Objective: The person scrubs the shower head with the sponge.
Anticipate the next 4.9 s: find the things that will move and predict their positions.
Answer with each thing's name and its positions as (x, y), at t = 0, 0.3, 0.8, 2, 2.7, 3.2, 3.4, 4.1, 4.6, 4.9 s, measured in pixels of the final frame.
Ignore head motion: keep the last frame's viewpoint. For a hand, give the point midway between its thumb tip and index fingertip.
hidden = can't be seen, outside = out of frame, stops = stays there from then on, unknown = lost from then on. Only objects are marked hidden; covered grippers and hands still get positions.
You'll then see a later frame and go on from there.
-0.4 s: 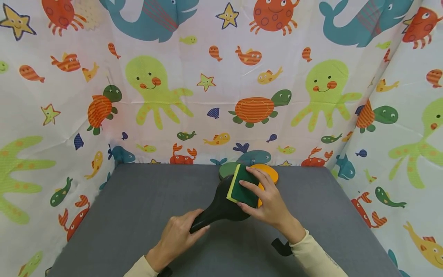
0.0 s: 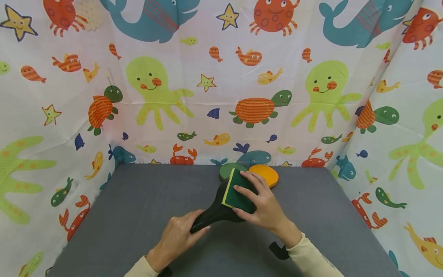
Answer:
black shower head: (219, 206) (217, 210) (218, 208) (215, 187) (213, 183) (215, 182) (216, 180) (218, 180) stops
green and yellow sponge: (240, 192) (237, 194) (235, 187) (229, 193) (243, 185) (244, 185) (241, 187) (232, 191) (235, 189) (231, 194)
left hand: (209, 220) (210, 218) (211, 217) (209, 206) (205, 202) (208, 200) (210, 202) (211, 194) stops
right hand: (235, 198) (232, 200) (230, 193) (226, 201) (240, 192) (242, 190) (238, 192) (230, 197) (232, 195) (229, 200)

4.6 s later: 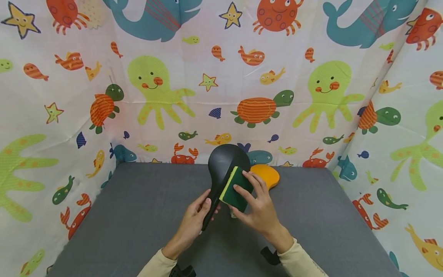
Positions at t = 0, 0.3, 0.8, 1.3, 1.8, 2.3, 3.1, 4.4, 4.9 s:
green and yellow sponge: (237, 189) (233, 194) (230, 199) (226, 207) (230, 198) (226, 205) (229, 199) (228, 205) (227, 210)
right hand: (234, 195) (231, 200) (228, 206) (224, 216) (227, 206) (224, 213) (228, 208) (227, 214) (225, 219)

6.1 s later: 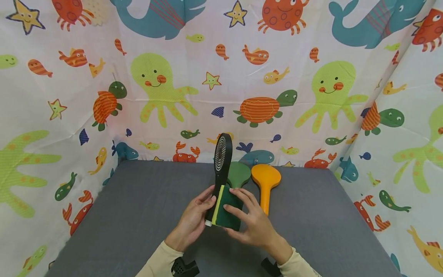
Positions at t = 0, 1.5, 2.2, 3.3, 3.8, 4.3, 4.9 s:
black shower head: (221, 172) (225, 177) (224, 183) (222, 194) (222, 191) (220, 197) (218, 190)
green and yellow sponge: (228, 208) (233, 200) (241, 194) (257, 185) (254, 190) (258, 188) (255, 187)
left hand: (218, 189) (221, 197) (217, 202) (211, 211) stops
right hand: (225, 216) (231, 209) (239, 202) (257, 192) (253, 197) (257, 193) (252, 194)

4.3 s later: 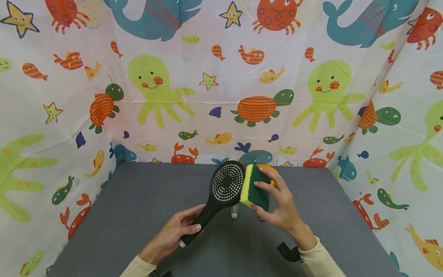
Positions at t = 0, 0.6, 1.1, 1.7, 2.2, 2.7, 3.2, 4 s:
green and yellow sponge: (255, 188) (252, 187) (248, 190) (244, 187) (248, 183) (240, 190) (246, 182) (238, 187)
left hand: (206, 214) (207, 212) (207, 209) (211, 207) (213, 209) (214, 208) stops
right hand: (254, 193) (250, 194) (246, 197) (241, 195) (243, 191) (237, 197) (242, 190) (235, 195)

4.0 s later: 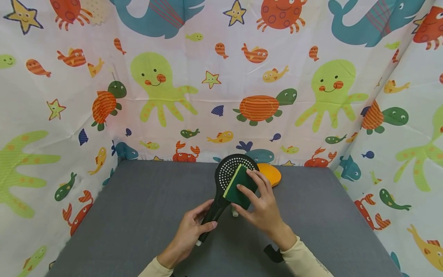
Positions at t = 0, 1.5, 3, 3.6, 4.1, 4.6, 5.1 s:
black shower head: (224, 193) (226, 197) (222, 183) (222, 181) (222, 176) (224, 172) (223, 169)
green and yellow sponge: (240, 186) (239, 180) (231, 189) (238, 185) (230, 193) (227, 200) (224, 206)
left hand: (218, 209) (221, 213) (216, 197) (215, 195) (215, 192) (215, 189) (214, 185)
right hand: (237, 194) (235, 185) (228, 195) (235, 191) (229, 200) (225, 208) (222, 215)

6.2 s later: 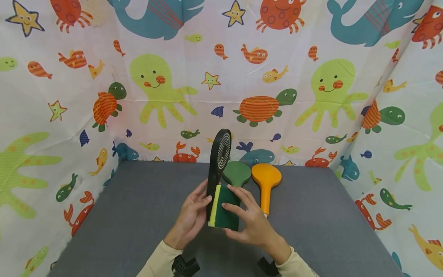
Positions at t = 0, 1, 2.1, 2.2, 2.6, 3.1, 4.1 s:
black shower head: (217, 168) (219, 171) (223, 179) (223, 181) (221, 185) (220, 189) (221, 186)
green and yellow sponge: (225, 208) (224, 205) (235, 193) (236, 191) (242, 187) (250, 184) (245, 185)
left hand: (214, 186) (215, 188) (217, 197) (216, 197) (213, 201) (211, 206) (214, 201)
right hand: (223, 216) (222, 213) (233, 200) (235, 198) (241, 193) (249, 188) (243, 191)

